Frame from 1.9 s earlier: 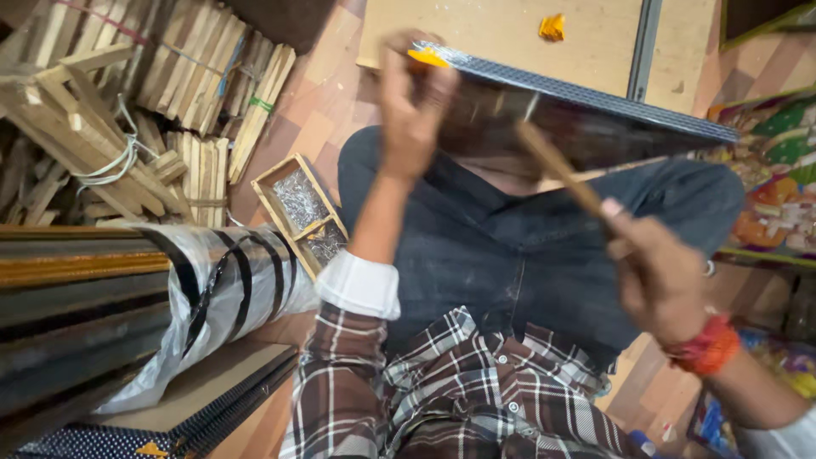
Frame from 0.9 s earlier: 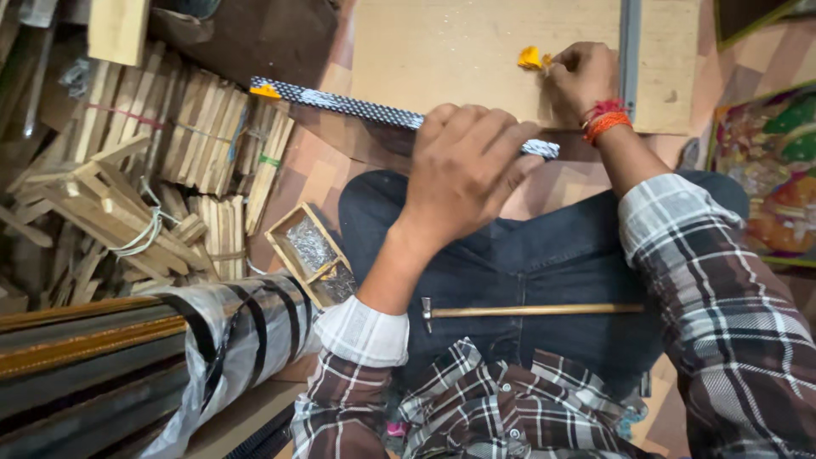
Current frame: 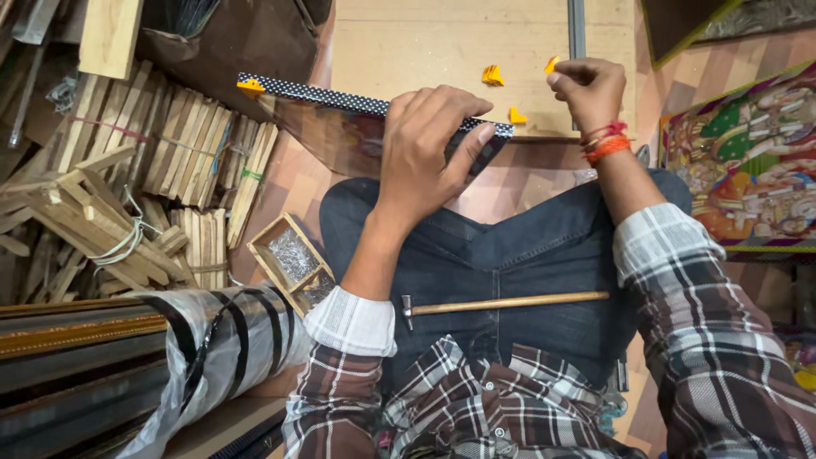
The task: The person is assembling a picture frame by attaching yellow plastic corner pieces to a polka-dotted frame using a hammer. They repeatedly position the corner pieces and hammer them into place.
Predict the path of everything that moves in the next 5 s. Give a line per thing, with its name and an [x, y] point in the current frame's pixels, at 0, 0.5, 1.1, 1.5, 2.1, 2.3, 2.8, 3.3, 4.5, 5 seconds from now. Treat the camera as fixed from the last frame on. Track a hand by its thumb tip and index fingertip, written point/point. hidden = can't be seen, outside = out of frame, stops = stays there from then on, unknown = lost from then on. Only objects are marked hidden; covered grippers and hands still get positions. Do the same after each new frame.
wooden-handled hammer: [502, 303] [502, 303] [502, 303] [502, 303] [502, 303] [502, 303] [502, 303] [502, 303] [575, 203] [634, 187]
yellow plastic corner piece: [552, 65] [500, 102] [498, 113] [512, 123] [490, 123] [486, 131] [489, 136] [487, 154] [497, 157] [492, 150]
left hand: [488, 126]/[484, 107] [482, 118]/[494, 85] [469, 123]/[490, 93] [477, 120]/[492, 81] [290, 232]/[281, 229] [311, 253]/[307, 242] [285, 241]/[285, 236] [452, 159]/[450, 147] [483, 156]/[481, 143] [486, 159]/[485, 104]
right hand: [550, 70]/[553, 64] [508, 111]/[516, 95] [503, 121]/[515, 107] [517, 128]/[529, 124] [501, 134]/[512, 129] [499, 142]/[508, 137] [498, 148]/[508, 144] [494, 164]/[504, 158] [627, 250]/[616, 216] [652, 248]/[651, 211]

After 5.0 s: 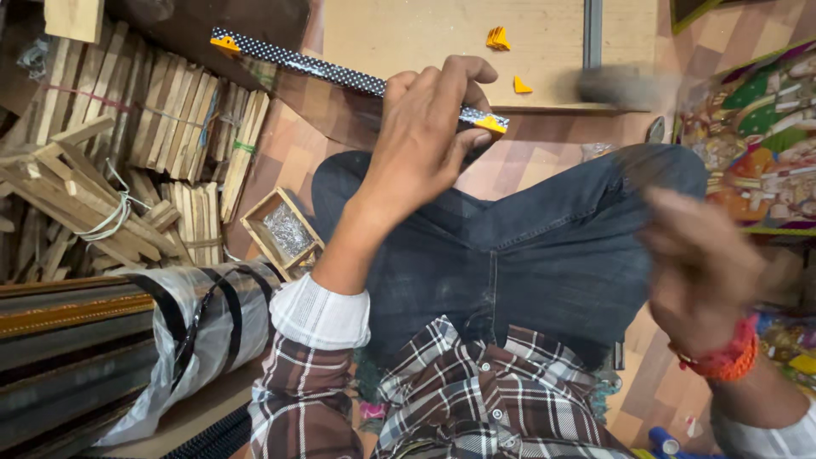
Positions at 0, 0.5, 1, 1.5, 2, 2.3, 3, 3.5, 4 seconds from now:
polka-dotted picture frame: [357, 99] [357, 96] [357, 97] [357, 95] [350, 91] [455, 122] [508, 141] [488, 140] [495, 142]
wooden-handled hammer: [644, 166] [689, 137] [587, 160] [595, 151] [626, 148] [567, 85] [372, 64] [348, 50] [353, 61]
yellow plastic corner piece: [491, 124] [490, 121] [495, 123] [496, 121] [495, 102] [352, 49] [359, 107] [346, 113] [348, 113]
left hand: [484, 134]/[484, 72] [484, 132]/[485, 69] [492, 130]/[489, 63] [500, 138]/[493, 83] [512, 113]/[494, 81] [378, 59]/[363, 49] [318, 149]/[303, 139] [316, 223]/[310, 211] [299, 223]/[293, 217]
right hand: [657, 232]/[660, 192] [664, 222]/[633, 178] [667, 222]/[637, 179] [651, 213]/[632, 168] [628, 222]/[646, 175] [555, 176]/[555, 140] [375, 114]/[389, 101] [359, 120]/[375, 112] [362, 120]/[378, 110]

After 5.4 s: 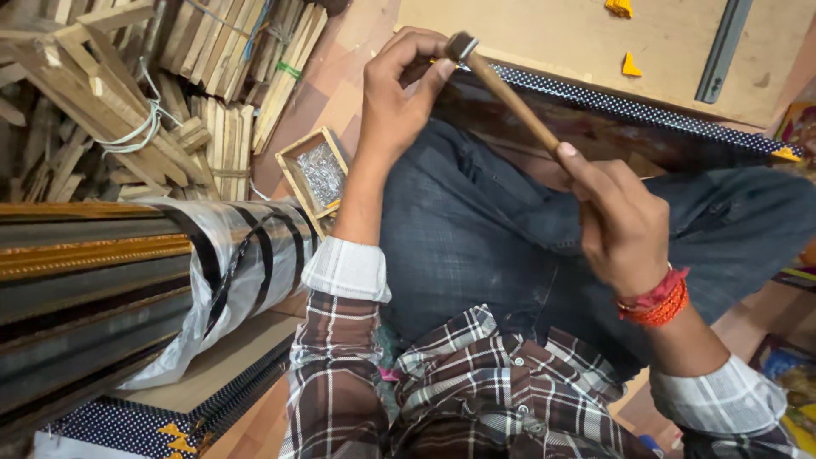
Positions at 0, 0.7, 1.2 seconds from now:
wooden-handled hammer: [529, 121] [530, 114] [641, 97]
left hand: [447, 63]/[448, 56] [466, 76]/[459, 49] [466, 77]/[462, 58]
right hand: [591, 193]/[566, 147] [598, 188]/[573, 146] [621, 182]/[610, 141]

